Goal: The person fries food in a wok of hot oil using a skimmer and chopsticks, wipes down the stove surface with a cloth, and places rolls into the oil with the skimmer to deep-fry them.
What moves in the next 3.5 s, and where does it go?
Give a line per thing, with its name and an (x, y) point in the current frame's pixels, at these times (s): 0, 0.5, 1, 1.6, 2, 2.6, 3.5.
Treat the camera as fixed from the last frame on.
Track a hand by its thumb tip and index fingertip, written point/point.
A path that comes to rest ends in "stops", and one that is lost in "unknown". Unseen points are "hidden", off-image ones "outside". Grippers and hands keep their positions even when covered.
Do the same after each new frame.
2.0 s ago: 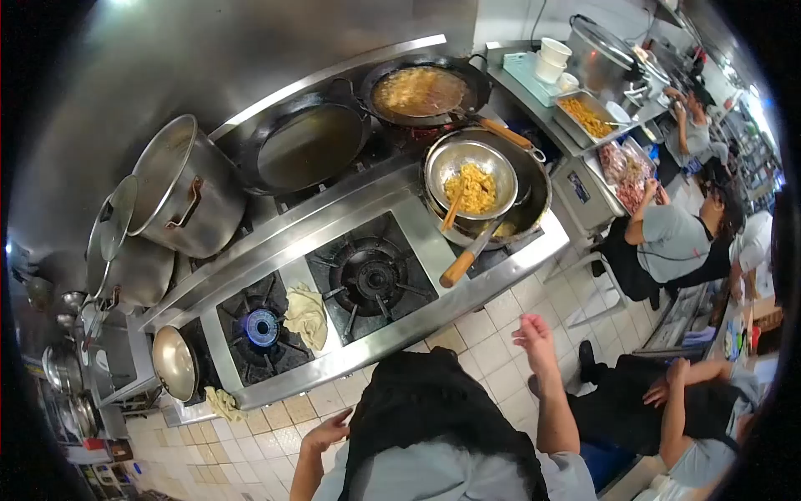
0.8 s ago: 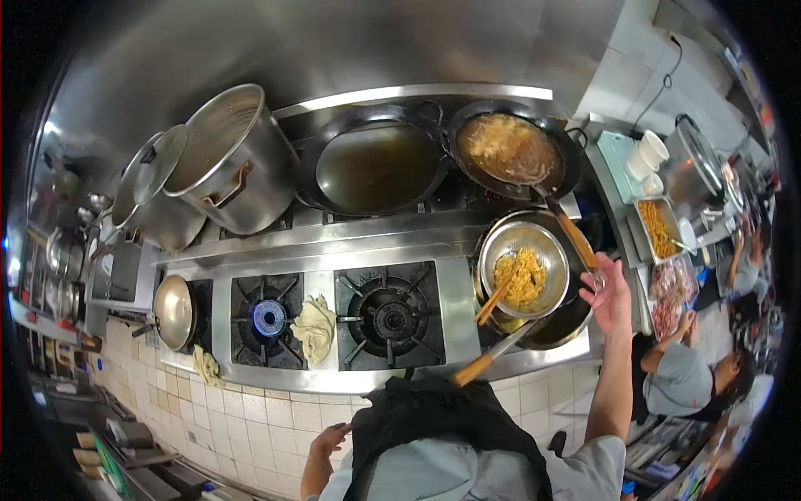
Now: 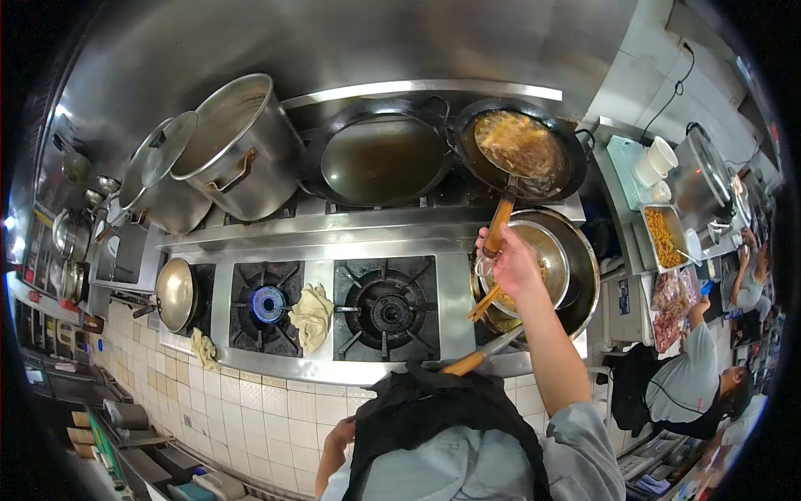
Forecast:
wire skimmer with wooden handle: (512, 183) (526, 191) (531, 191) (530, 189) (529, 198) (518, 189) (518, 189)
batch of golden fried rolls: (507, 137) (509, 139) (508, 135) (508, 135) (509, 147) (522, 147) (522, 147)
left hand: (360, 420)/(362, 418) (353, 419)/(356, 418) (343, 416)/(343, 414) (348, 414)/(348, 415) (347, 405)/(346, 405) (333, 399)/(333, 398) unknown
right hand: (505, 225)/(492, 226) (528, 228)/(516, 229) (545, 233)/(535, 233) (537, 247)/(529, 242) (557, 259)/(533, 257) (566, 377)/(563, 375) (534, 373)/(534, 368)

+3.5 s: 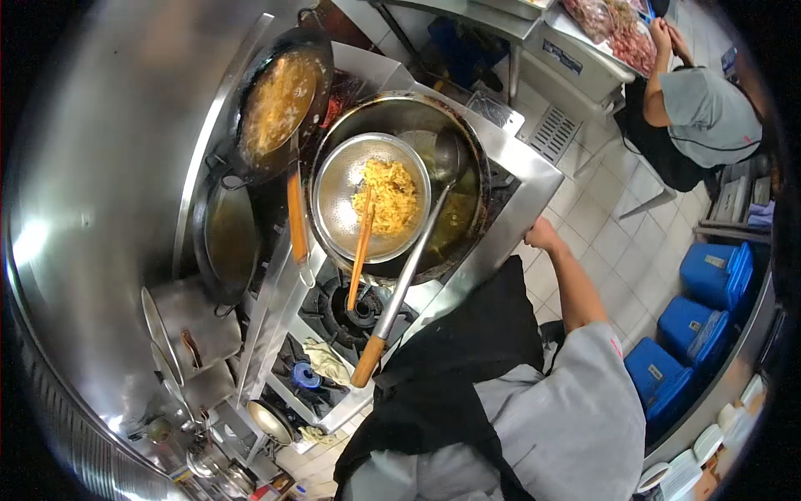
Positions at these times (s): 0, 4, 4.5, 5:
crumpled pale yellow cloth: (327, 363) (327, 363) (327, 363) (302, 351)

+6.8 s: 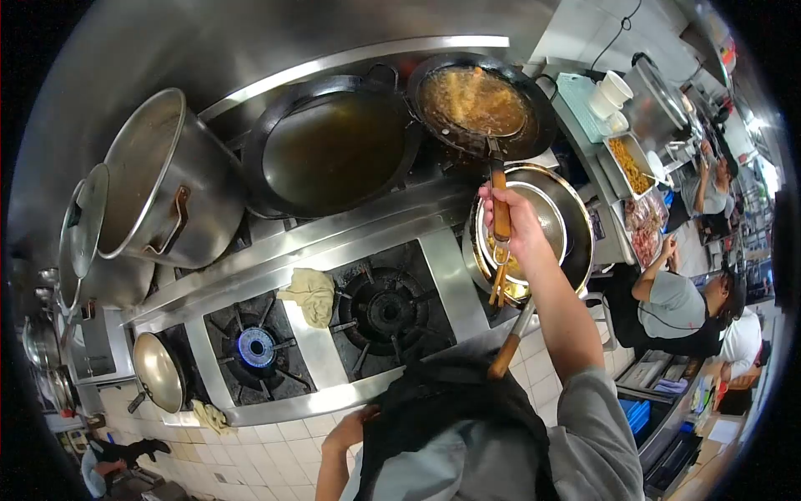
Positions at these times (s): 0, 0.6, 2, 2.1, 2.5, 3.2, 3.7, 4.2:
wire skimmer with wooden handle: (492, 144) (536, 138) (499, 138) (506, 139) (547, 134) (563, 134) (543, 145) (514, 155)
batch of golden fried rolls: (467, 98) (475, 93) (525, 134) (525, 134) (525, 134) (525, 134) (525, 134) (493, 131)
left hand: (379, 421)/(381, 413) (366, 443)/(367, 441) (364, 429)/(363, 426) stops
right hand: (498, 190)/(490, 190) (533, 207)/(532, 193) (516, 231)/(519, 199) (522, 231)/(526, 200) (552, 226)/(557, 198) (558, 208)/(558, 191) (553, 208)/(550, 200) (542, 216)/(540, 215)

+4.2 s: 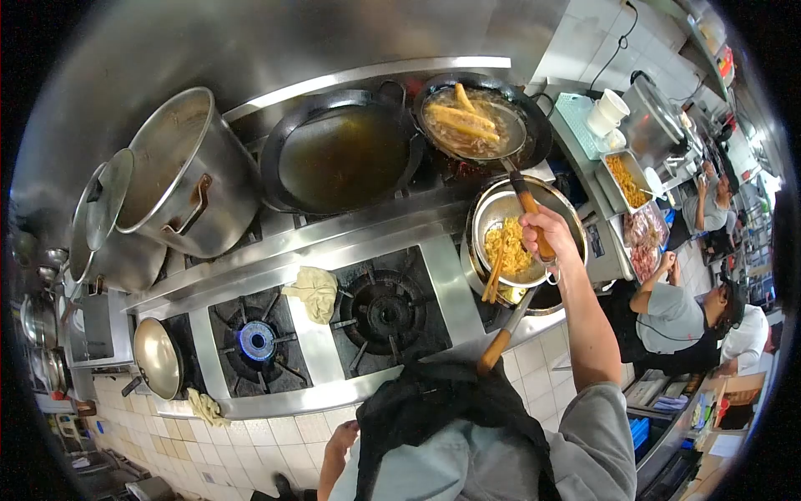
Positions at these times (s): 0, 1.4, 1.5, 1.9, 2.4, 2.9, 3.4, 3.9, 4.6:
wire skimmer with wooden handle: (508, 164) (504, 133) (513, 134) (491, 151) (511, 146) (555, 139) (536, 144) (538, 148) (570, 249)
left hand: (357, 425)/(362, 422) (354, 426)/(355, 423) (356, 426)/(356, 423) (352, 420)/(353, 417) (350, 419)/(350, 416) (348, 422)/(348, 420) (346, 420)/(346, 419) stops
right hand: (530, 215)/(529, 215) (528, 215)/(531, 189) (532, 216)/(535, 189) (527, 238)/(530, 208) (526, 227)/(529, 198) (555, 212)/(560, 189) (535, 198)/(535, 193) (543, 205)/(541, 202) (559, 353)/(571, 328)

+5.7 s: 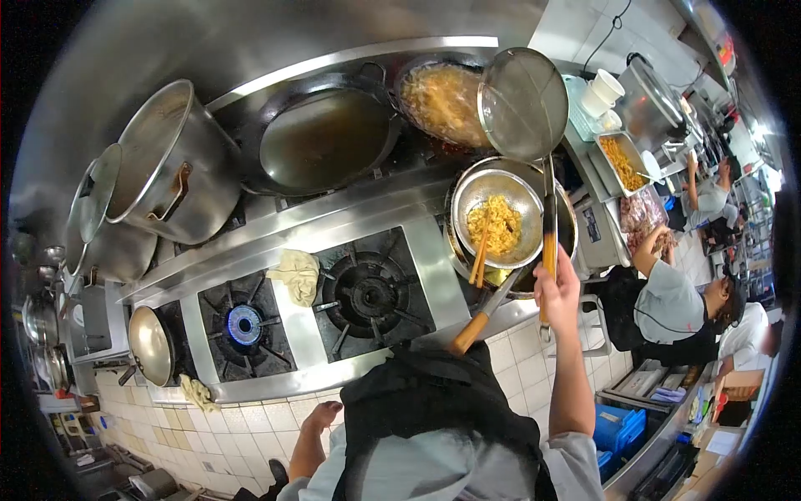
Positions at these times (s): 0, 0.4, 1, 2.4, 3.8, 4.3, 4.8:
wire skimmer with wooden handle: (548, 165) (532, 135) (471, 134) (494, 119) (495, 129) (469, 118) (491, 129)
batch of golden fried rolls: (441, 101) (441, 101) (421, 90) (424, 103) stops
left hand: (338, 406)/(343, 407) (337, 412)/(340, 410) (335, 407)/(340, 406) (328, 398)/(330, 397) stops
right hand: (542, 271)/(551, 242) (529, 209)/(529, 190) (497, 184)/(494, 184) (502, 210)/(505, 179) (496, 216)/(503, 189) (479, 203)/(487, 175) (498, 210)/(505, 187)

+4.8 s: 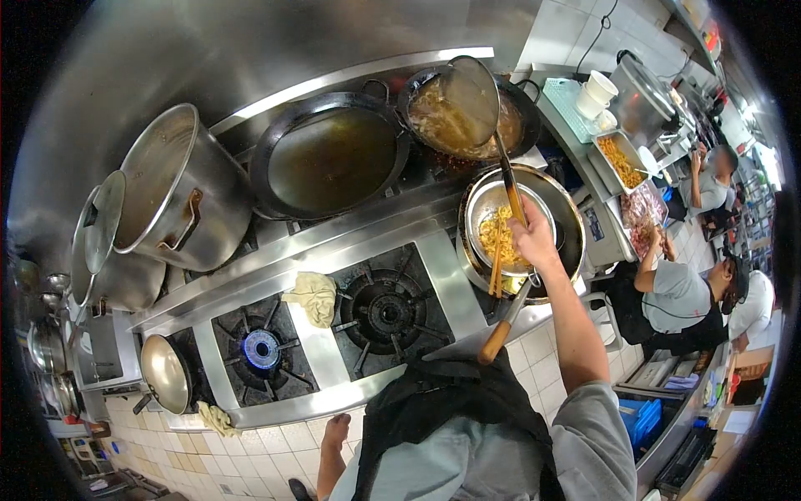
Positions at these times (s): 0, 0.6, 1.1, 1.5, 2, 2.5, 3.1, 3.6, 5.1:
wire skimmer with wooden handle: (499, 143) (549, 131) (518, 147) (503, 148) (536, 136) (535, 152) (476, 152) (471, 150) (522, 147)
batch of golden fried rolls: (444, 120) (444, 120) (459, 108) (448, 109) (457, 116) (457, 116) (427, 105) (439, 104) (450, 117)
right hand: (512, 222)/(516, 198) (550, 205)/(555, 181) (531, 204)/(528, 195) (522, 201)/(520, 198) (549, 213)/(545, 189) (544, 214)/(541, 203) (498, 192)/(497, 200) (478, 189)/(472, 189) (531, 226)/(532, 223)

